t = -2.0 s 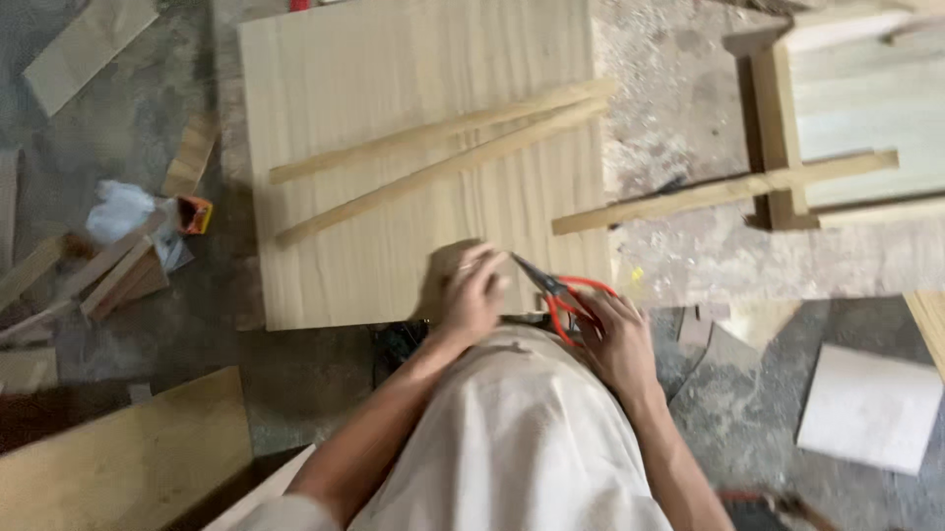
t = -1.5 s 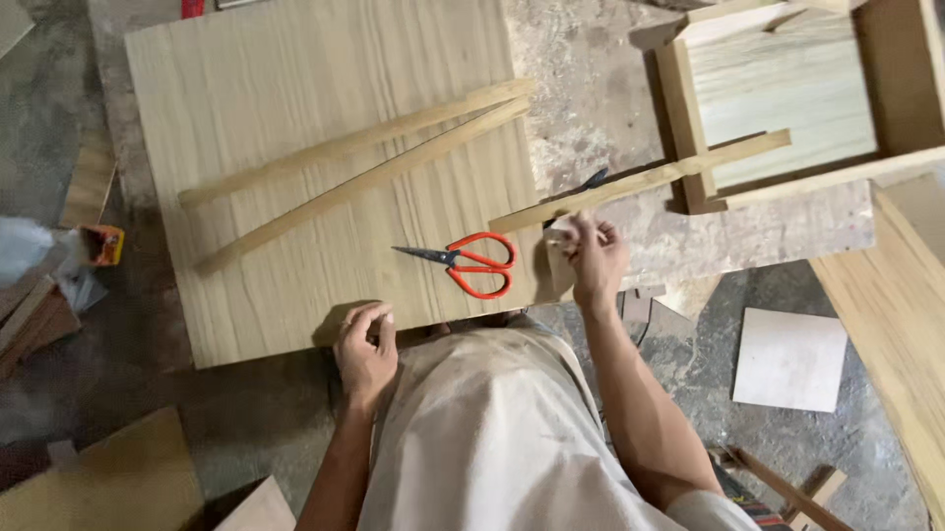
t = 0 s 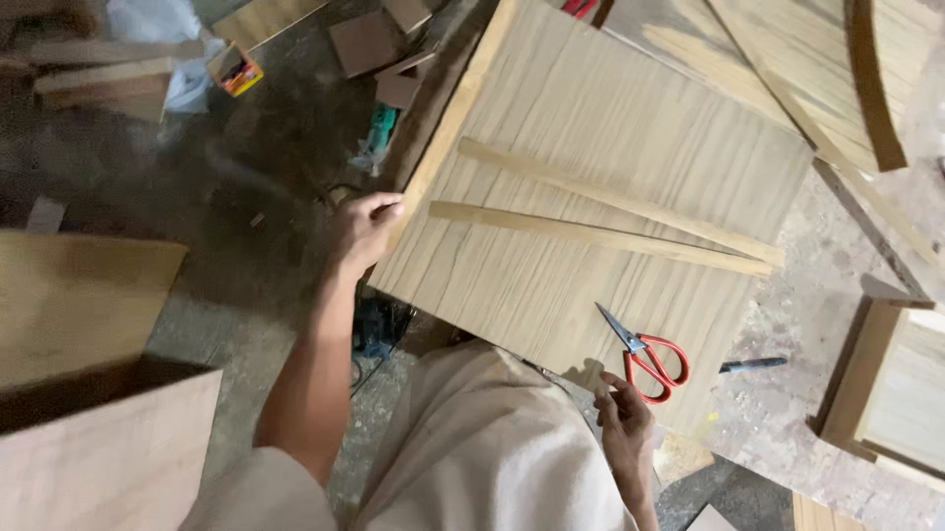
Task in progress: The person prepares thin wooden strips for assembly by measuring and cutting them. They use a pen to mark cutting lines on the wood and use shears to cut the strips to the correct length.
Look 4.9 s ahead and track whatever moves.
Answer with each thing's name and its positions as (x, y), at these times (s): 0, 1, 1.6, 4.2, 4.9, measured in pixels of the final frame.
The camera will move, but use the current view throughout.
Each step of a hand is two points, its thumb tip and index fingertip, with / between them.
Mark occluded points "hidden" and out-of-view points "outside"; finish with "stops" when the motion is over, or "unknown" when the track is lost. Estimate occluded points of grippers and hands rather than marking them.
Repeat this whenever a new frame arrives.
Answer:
long bent wooden strip: (805, 125) (805, 125) (791, 141) (484, 437) (318, 486)
thin wooden strip: (461, 100) (838, 197) (795, 96) stops
left hand: (397, 205)/(402, 197) (610, 343)/(614, 327) (622, 342)/(610, 329) (512, 462)/(512, 417) outside/(221, 504)
right hand: (604, 389)/(602, 377) (863, 315)/(844, 308) (891, 213)/(913, 182) unknown

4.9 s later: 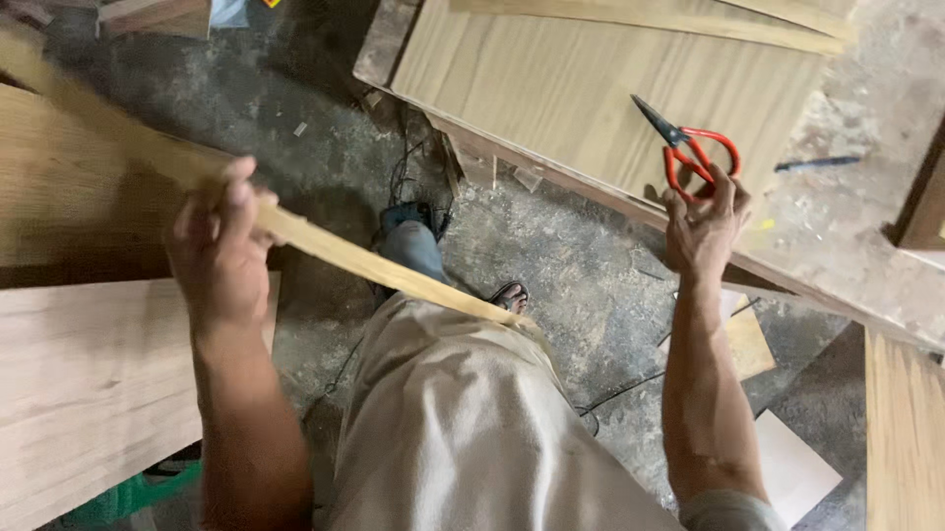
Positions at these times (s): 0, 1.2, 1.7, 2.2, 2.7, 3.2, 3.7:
long bent wooden strip: (354, 258) outside outside outside outside outside outside
left hand: (240, 185)/(254, 165) outside outside outside outside outside outside
right hand: (675, 194)/(712, 168) (294, 138)/(319, 140) unknown

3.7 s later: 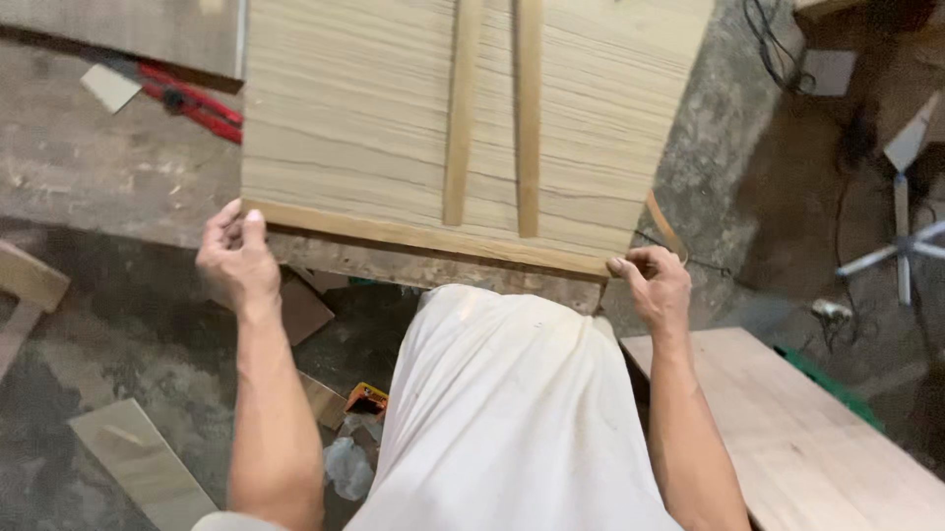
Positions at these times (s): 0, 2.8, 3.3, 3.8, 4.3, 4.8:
left hand: (253, 214)/(235, 204) (229, 197)/(215, 191) (219, 199)/(206, 198) (212, 194)/(190, 180) (240, 151)/(215, 140) (284, 217)/(219, 190)
right hand: (613, 261)/(628, 255) (585, 275)/(594, 274) (587, 272)/(596, 271) (585, 271)/(603, 264) (792, 163)/(837, 95) (758, 184)/(750, 150)

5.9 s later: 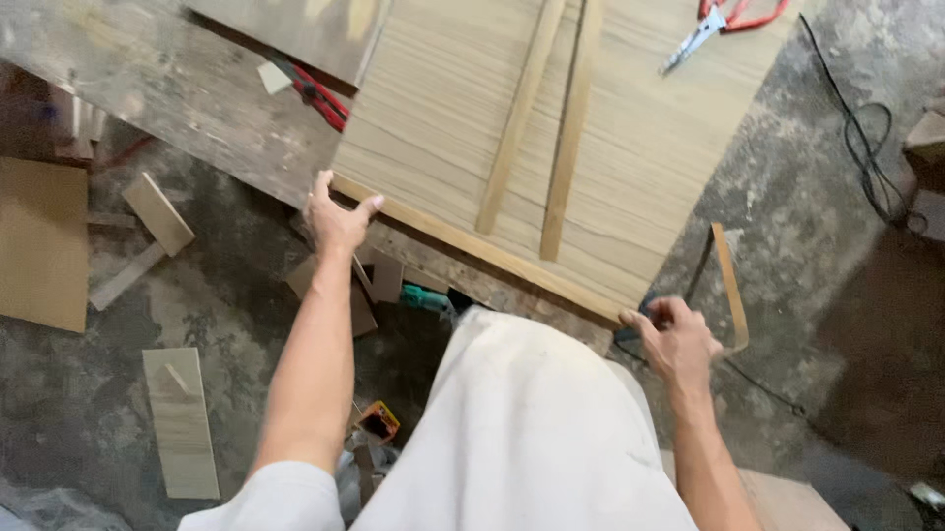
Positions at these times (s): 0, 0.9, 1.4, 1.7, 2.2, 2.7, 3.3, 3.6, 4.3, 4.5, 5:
black pen: hidden hidden hidden hidden hidden hidden hidden hidden outside (767, 10) (742, 352)
left hand: (381, 203)/(330, 173) (380, 204)/(329, 175) (376, 203)/(325, 172) (353, 193)/(327, 174) (343, 188)/(321, 179) (350, 191)/(325, 173) (621, 287)/(621, 282) (610, 313)/(630, 289) (625, 311)/(637, 300) (626, 300)/(642, 297) (630, 291)/(676, 270)
right hand: (624, 313)/(648, 312) (619, 313)/(639, 307) (616, 314)/(636, 310) (616, 315)/(638, 311) (622, 312)/(637, 324) (616, 311)/(624, 313) (624, 314)/(626, 311) (685, 216)/(687, 219) outside outside (762, 315)/(774, 323)

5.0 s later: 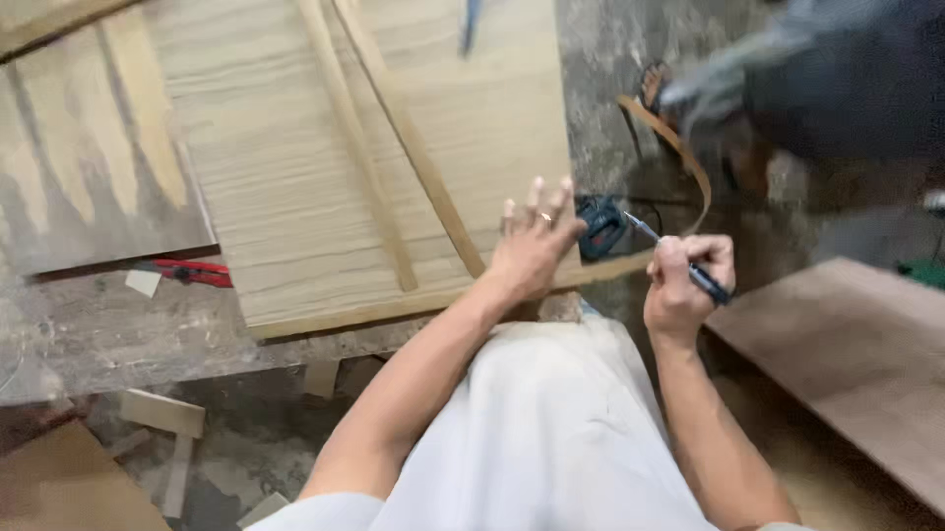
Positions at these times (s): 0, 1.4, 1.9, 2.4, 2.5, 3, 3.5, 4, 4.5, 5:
black pen: (679, 260) (624, 267) (635, 266) (635, 263) (635, 263) (637, 263) (638, 272) (643, 269) (641, 267) (635, 268)
long bent wooden strip: (440, 299) (440, 324) (457, 302) (458, 300) (458, 300) (457, 300) (455, 299) (455, 299) (469, 304) (468, 307)
left hand: (563, 260)/(587, 220) (573, 289)/(568, 283) (565, 285)/(562, 289) (562, 283)/(565, 287) (559, 282)/(563, 286) (558, 281)/(566, 287) (563, 279)/(565, 289) (567, 293)/(563, 288) (578, 288)/(578, 277) (579, 286)/(570, 282)
right hand: (668, 235)/(681, 237) (610, 264)/(605, 258) (613, 264)/(607, 259) (611, 261)/(604, 256) (610, 262)/(604, 256) (609, 263)/(603, 256) (609, 273)/(603, 274) (614, 270)/(607, 273) (619, 277)/(611, 275) (612, 281)/(607, 278)

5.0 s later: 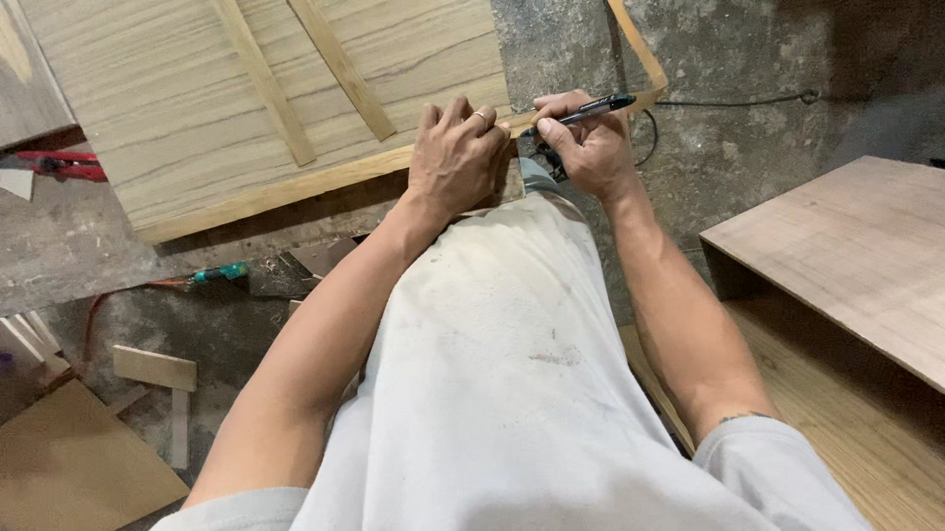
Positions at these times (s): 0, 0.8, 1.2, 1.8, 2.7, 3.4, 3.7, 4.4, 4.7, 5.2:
black pen: (582, 114) (578, 114) (590, 110) (668, 138) outside (350, 61) (322, 50) stops
long bent wooden strip: (362, 171) (360, 171) (357, 170) (375, 165) outside outside outside outside outside outside
left hand: (507, 141)/(497, 137) (504, 144)/(497, 140) (506, 142)/(499, 137) (501, 138)/(493, 147) (290, 215)/(258, 177) outside outside outside outside outside
right hand: (542, 120)/(538, 119) (540, 121)/(537, 121) (550, 113)/(539, 110) (644, 107)/(657, 112) outside (362, 48)/(343, 38) outside outside outside outside

